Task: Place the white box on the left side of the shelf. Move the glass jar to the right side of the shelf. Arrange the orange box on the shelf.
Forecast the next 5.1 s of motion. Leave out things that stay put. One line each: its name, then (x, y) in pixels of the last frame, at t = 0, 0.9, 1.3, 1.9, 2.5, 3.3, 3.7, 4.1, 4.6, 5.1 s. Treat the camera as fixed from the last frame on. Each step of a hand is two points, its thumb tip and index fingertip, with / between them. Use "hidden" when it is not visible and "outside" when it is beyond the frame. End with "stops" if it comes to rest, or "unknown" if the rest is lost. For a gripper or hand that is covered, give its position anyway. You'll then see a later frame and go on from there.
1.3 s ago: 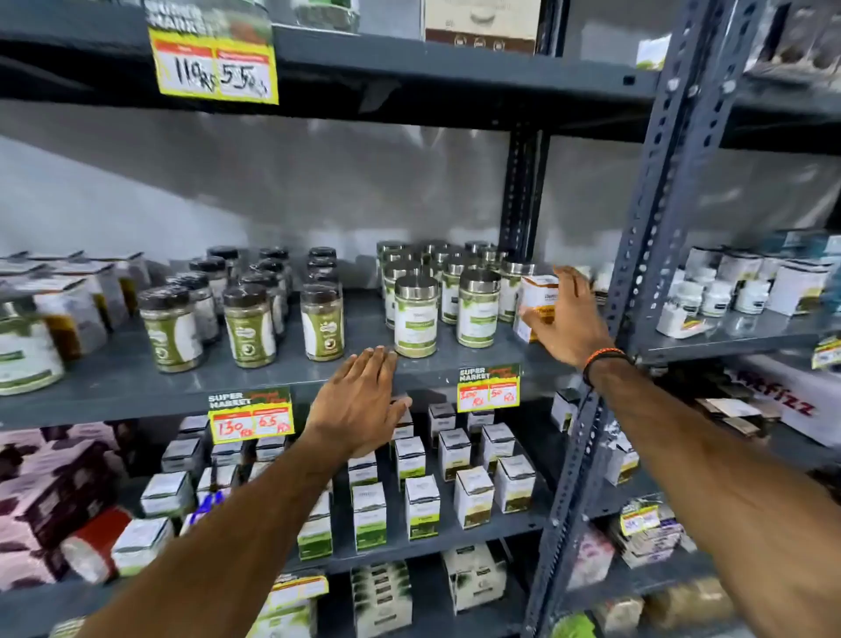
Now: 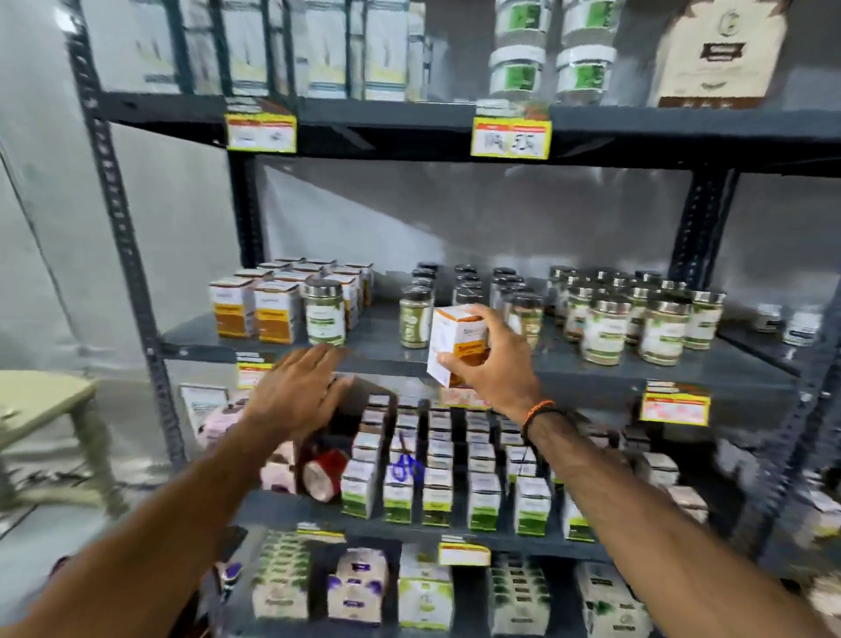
white and orange turmeric box: (457, 345) (366, 314) hidden hidden (359, 320) stops
glass jar with silver lid and green-white label: (325, 313) (325, 313) (325, 313) (313, 302) (561, 325) (734, 340) (725, 339) (719, 334) (720, 333) (728, 333)
left hand: (350, 379)/(344, 355) (215, 352)/(210, 329) (216, 353)/(211, 329) (208, 348)/(207, 332) (444, 357)/(433, 332) (588, 378)/(568, 352) (588, 378)/(568, 353) (589, 378)/(568, 355) (589, 378)/(568, 353) (591, 392)/(570, 361)
right hand: (441, 356)/(463, 313) (326, 322)/(375, 283) (286, 293)/(324, 261) (286, 286)/(319, 270) (550, 306)/(568, 280) (722, 323)/(745, 305) (695, 365)/(733, 353) (692, 363)/(717, 354) (692, 362)/(718, 353) (712, 376)/(756, 361)

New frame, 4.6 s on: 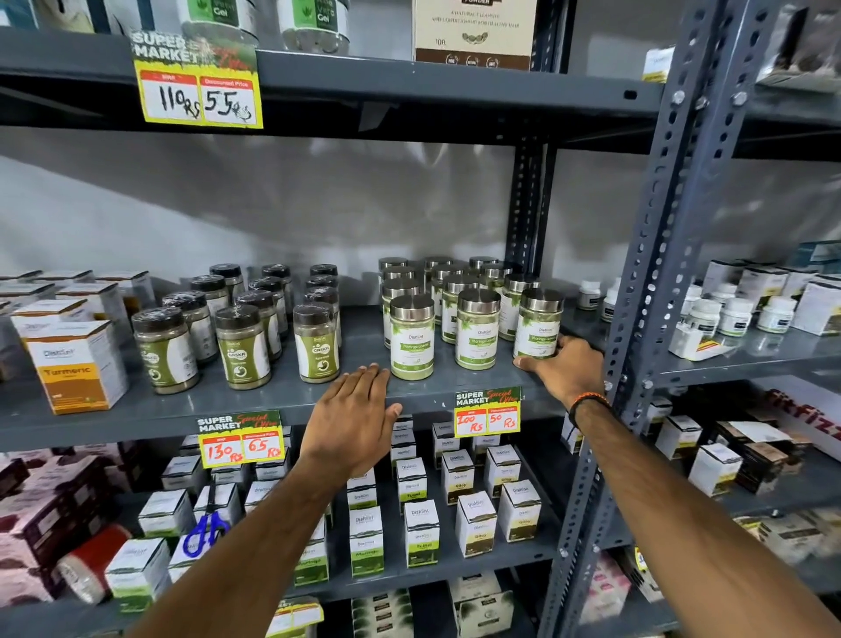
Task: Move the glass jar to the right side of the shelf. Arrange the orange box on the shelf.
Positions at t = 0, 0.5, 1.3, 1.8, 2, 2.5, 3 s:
white and orange turmeric box: (76, 367) (76, 367) (94, 363) (126, 360) (131, 359) (79, 362) (61, 364)
left hand: (395, 403)/(380, 371) (389, 425)/(373, 385) outside outside outside outside outside
right hand: (513, 361)/(540, 346) (526, 379)/(568, 355) (2, 404)/(76, 363) (35, 401)/(94, 368) (43, 397)/(100, 367) outside/(41, 379) outside/(17, 392)

